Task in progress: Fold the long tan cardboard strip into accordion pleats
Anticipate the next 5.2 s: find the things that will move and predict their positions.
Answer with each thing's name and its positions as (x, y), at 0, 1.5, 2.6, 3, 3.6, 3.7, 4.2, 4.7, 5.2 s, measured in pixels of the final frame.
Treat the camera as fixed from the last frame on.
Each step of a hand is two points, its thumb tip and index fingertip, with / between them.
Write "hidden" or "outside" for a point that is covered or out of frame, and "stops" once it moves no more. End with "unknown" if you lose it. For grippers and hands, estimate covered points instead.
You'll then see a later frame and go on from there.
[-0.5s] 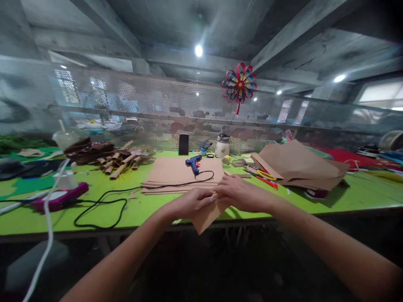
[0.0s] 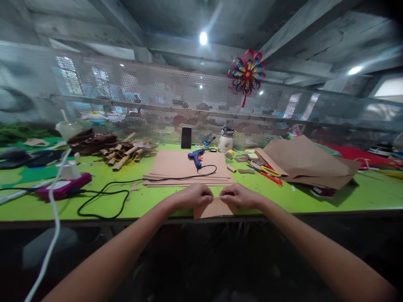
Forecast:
left hand: (212, 199)/(212, 202) (211, 202)/(208, 204) (210, 201)/(207, 205) (207, 205)/(205, 209) (200, 206)/(204, 210) (199, 206)/(204, 211) (204, 204)/(205, 206) (212, 196)/(206, 202) (221, 193)/(217, 205)
right hand: (223, 198)/(221, 202) (215, 202)/(218, 204) (223, 203)/(226, 205) (232, 205)/(230, 209) (239, 207)/(231, 210) (239, 207)/(231, 210) (225, 205)/(226, 207) (226, 207)/(227, 208) (226, 199)/(230, 200)

